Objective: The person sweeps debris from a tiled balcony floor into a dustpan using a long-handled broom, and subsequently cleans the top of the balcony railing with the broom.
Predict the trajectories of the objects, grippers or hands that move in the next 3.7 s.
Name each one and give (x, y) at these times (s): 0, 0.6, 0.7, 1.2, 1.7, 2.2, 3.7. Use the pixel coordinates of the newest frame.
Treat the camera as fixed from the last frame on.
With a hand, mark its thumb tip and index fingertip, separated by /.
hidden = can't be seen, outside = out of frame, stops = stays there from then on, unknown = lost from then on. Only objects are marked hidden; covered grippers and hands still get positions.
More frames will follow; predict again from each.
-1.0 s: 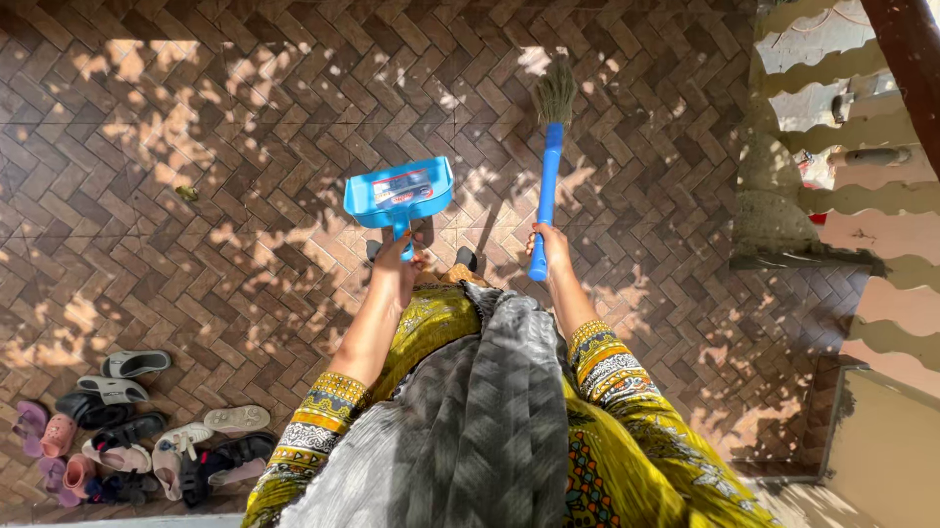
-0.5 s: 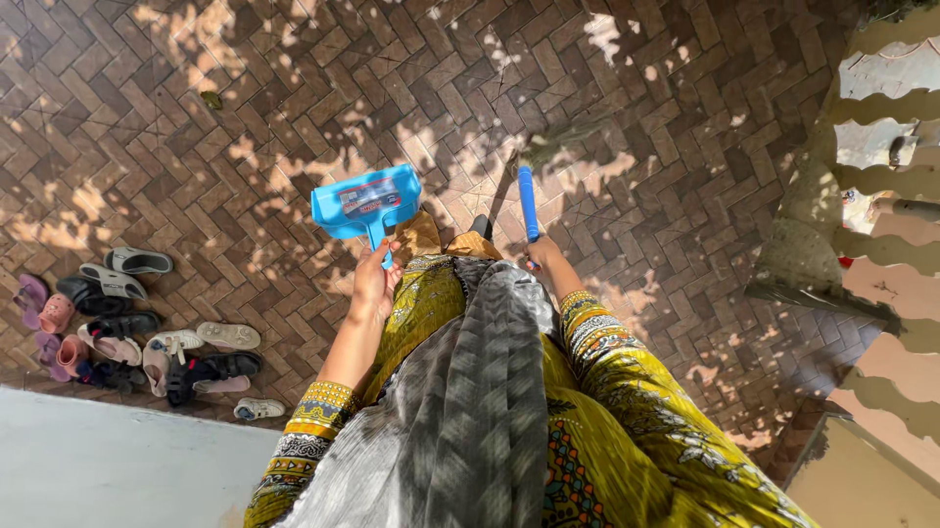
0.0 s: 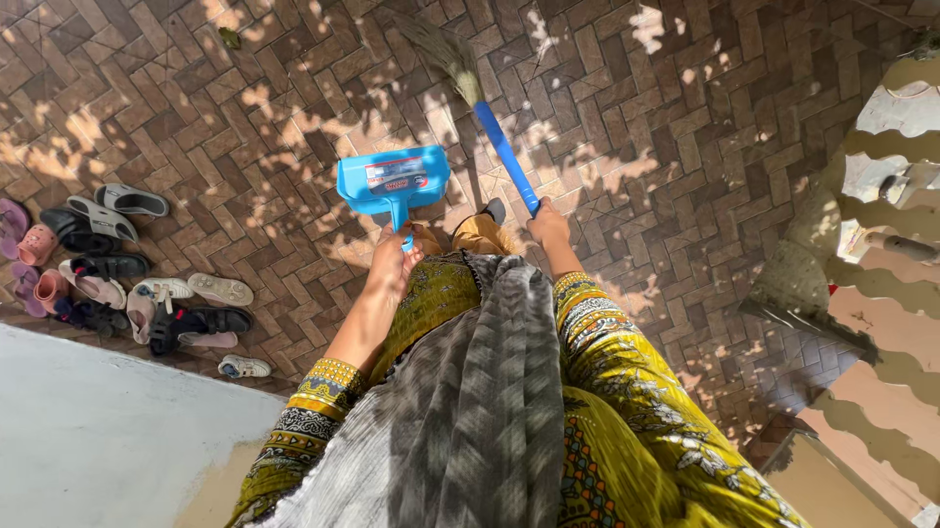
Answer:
blue plastic dustpan: (394, 182) (262, 171) (235, 169) (273, 167) (290, 171) (317, 94) (256, 60)
grass broom with blue handle: (488, 120) (370, 199) (333, 190) (446, 139) (406, 112) (450, 21) outside
left hand: (407, 224)/(407, 217) (276, 212)/(281, 209) (248, 211)/(254, 208) (268, 195)/(273, 194) (300, 201)/(304, 197) (320, 138)/(325, 136) (271, 66)/(264, 61)
right hand: (530, 222)/(542, 205) (414, 265)/(419, 262) (398, 258)/(400, 243) (446, 256)/(465, 246) (420, 191)/(438, 191) (479, 152)/(498, 152) (508, 32)/(520, 58)

